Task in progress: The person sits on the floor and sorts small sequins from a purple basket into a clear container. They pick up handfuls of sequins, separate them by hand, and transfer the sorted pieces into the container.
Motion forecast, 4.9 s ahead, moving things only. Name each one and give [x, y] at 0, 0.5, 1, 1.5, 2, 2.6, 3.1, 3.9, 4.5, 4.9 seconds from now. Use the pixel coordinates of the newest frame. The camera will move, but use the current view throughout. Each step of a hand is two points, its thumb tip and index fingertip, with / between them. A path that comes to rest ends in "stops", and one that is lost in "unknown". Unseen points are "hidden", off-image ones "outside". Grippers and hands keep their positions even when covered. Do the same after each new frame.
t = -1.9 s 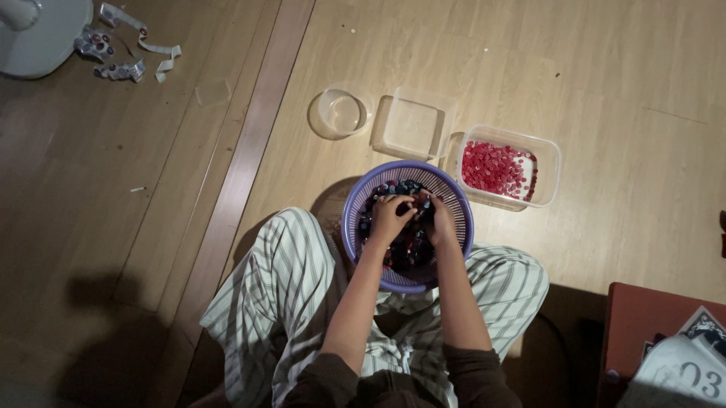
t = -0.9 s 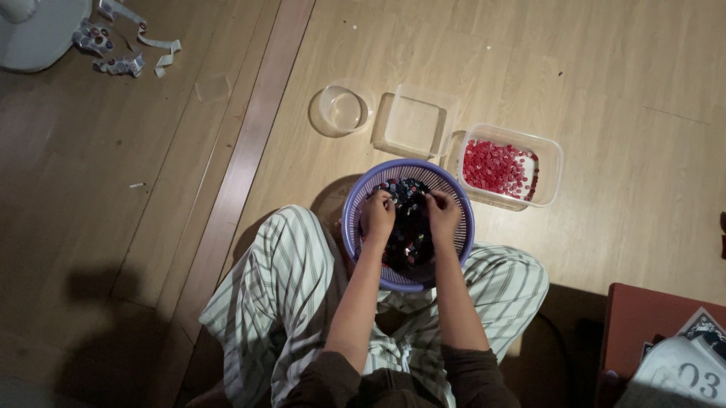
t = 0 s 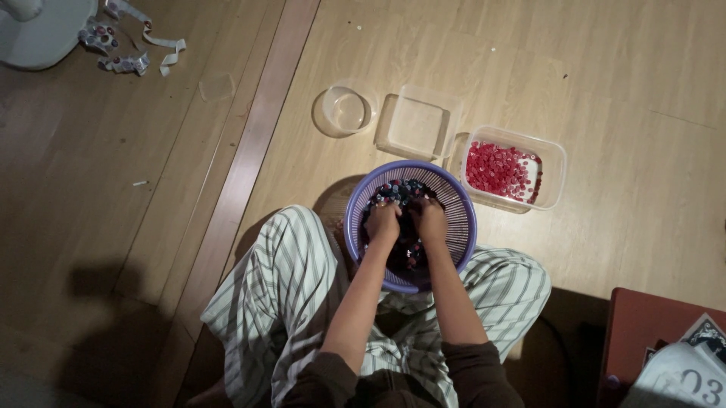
left hand: [395, 223]/[400, 220] [401, 213]/[401, 208] [400, 207]/[405, 203] [402, 203]/[399, 205] [402, 200]/[399, 196] [386, 199]/[381, 194] [406, 201]/[399, 200] [392, 207]/[391, 200] [399, 203]/[398, 198] [397, 202]/[394, 203]
right hand: [410, 210]/[417, 202] [417, 216]/[421, 213] [411, 209]/[413, 201] [414, 211]/[417, 209] [408, 209]/[411, 205] [418, 196]/[420, 193] [417, 202]/[417, 200] stops

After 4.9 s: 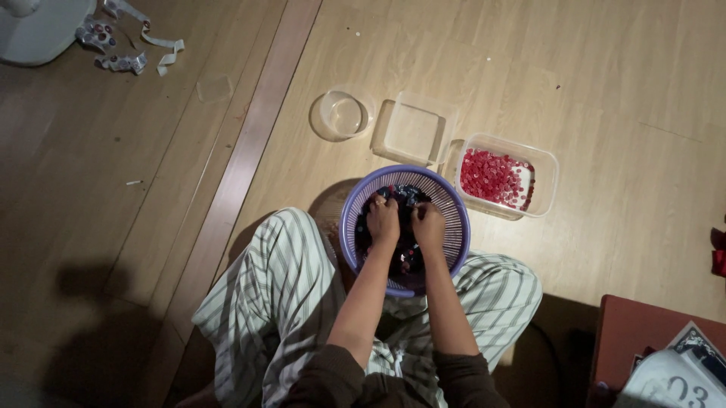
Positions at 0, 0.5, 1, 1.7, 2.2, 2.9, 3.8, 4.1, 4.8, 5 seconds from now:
left hand: [395, 208]/[392, 208] [405, 203]/[399, 198] [410, 207]/[411, 201] [420, 259]/[423, 239] [387, 240]/[389, 214] [400, 218]/[395, 211] [384, 213]/[385, 204] [386, 213]/[392, 205] [384, 224]/[395, 215] [387, 227]/[382, 224]
right hand: [417, 208]/[418, 206] [428, 205]/[423, 201] [411, 203]/[415, 197] [497, 180]/[514, 171] [411, 245]/[413, 218] [413, 236]/[417, 224] [436, 219]/[437, 207] [434, 219]/[434, 207] [379, 260]/[384, 241] [384, 252]/[389, 244]

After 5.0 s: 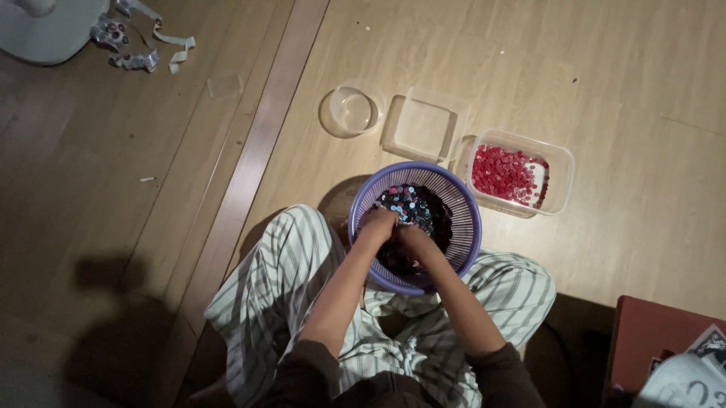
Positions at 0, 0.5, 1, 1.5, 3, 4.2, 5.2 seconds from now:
left hand: [394, 221]/[389, 218] [411, 217]/[414, 212] [414, 211]/[419, 207] [416, 215]/[419, 210] [416, 210]/[417, 205] [396, 265]/[403, 227] [412, 216]/[410, 198]
right hand: [391, 246]/[396, 238] [425, 219]/[422, 208] [426, 215]/[426, 202] [431, 212]/[428, 199] [482, 187]/[487, 169] [393, 276]/[406, 251] [414, 208]/[420, 202]

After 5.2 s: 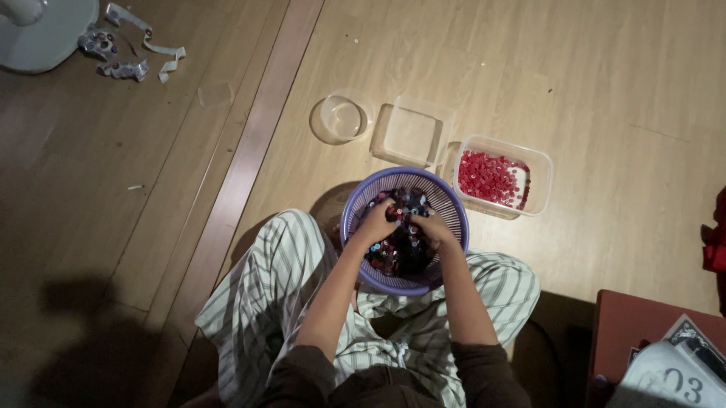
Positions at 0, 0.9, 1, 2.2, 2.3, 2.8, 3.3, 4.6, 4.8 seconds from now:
left hand: [403, 223]/[400, 206] [385, 210]/[385, 205] [385, 212]/[386, 207] [390, 218]/[384, 222] [389, 225]/[391, 220] [392, 208]/[389, 204] [393, 210]/[389, 205] [408, 202]/[407, 195] [404, 205]/[406, 201]
right hand: [405, 216]/[410, 209] [423, 209]/[424, 207] [424, 208]/[425, 207] [400, 232]/[400, 230] [399, 234]/[400, 231] [400, 217]/[400, 218] [406, 210]/[403, 215] [383, 270]/[384, 261] [396, 263]/[392, 258]

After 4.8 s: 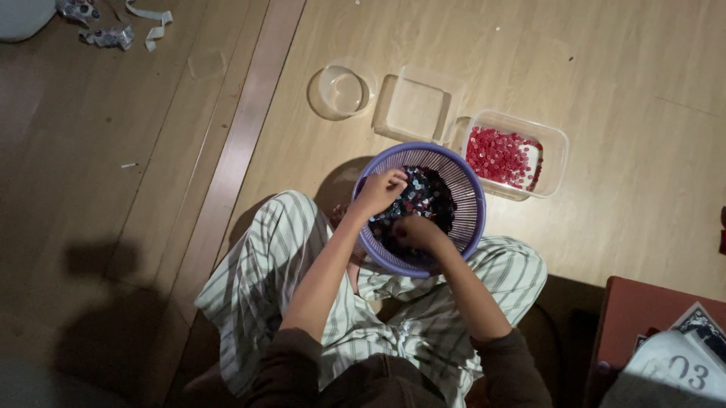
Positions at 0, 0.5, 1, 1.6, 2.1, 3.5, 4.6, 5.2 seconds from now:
heap of dark mixed sequins: [414, 209] [412, 210] [405, 211] [403, 211] [406, 213] [401, 211] stops
left hand: [405, 182]/[407, 177] [384, 236]/[391, 235] [383, 249]/[401, 216] [401, 256]/[399, 231] [391, 196]/[384, 183] [407, 190]/[406, 186] [394, 223]/[393, 214] [393, 203]/[394, 206]
right hand: [396, 241]/[392, 235] [417, 219]/[412, 211] [421, 221]/[416, 212] [404, 254]/[407, 229] [434, 202]/[444, 189] [418, 204]/[421, 193] [394, 248]/[399, 238] [416, 225]/[417, 228]

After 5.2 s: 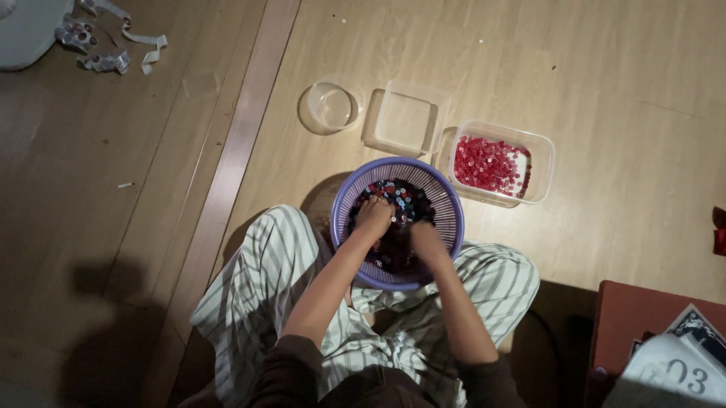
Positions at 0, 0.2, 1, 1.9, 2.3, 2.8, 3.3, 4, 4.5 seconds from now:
left hand: [391, 215]/[391, 218] [389, 211]/[388, 213] [400, 209]/[395, 208] [404, 188]/[409, 183] [398, 187]/[403, 187] [398, 189]/[399, 187] [470, 170]/[473, 150] [391, 221]/[395, 205] [397, 250]/[400, 250]
right hand: [414, 236]/[415, 239] [426, 223]/[428, 229] [421, 223]/[419, 225] [417, 194]/[417, 193] [428, 186]/[427, 185] [466, 183]/[493, 172] [413, 205]/[410, 193] [386, 260]/[383, 239] [396, 280]/[391, 270]

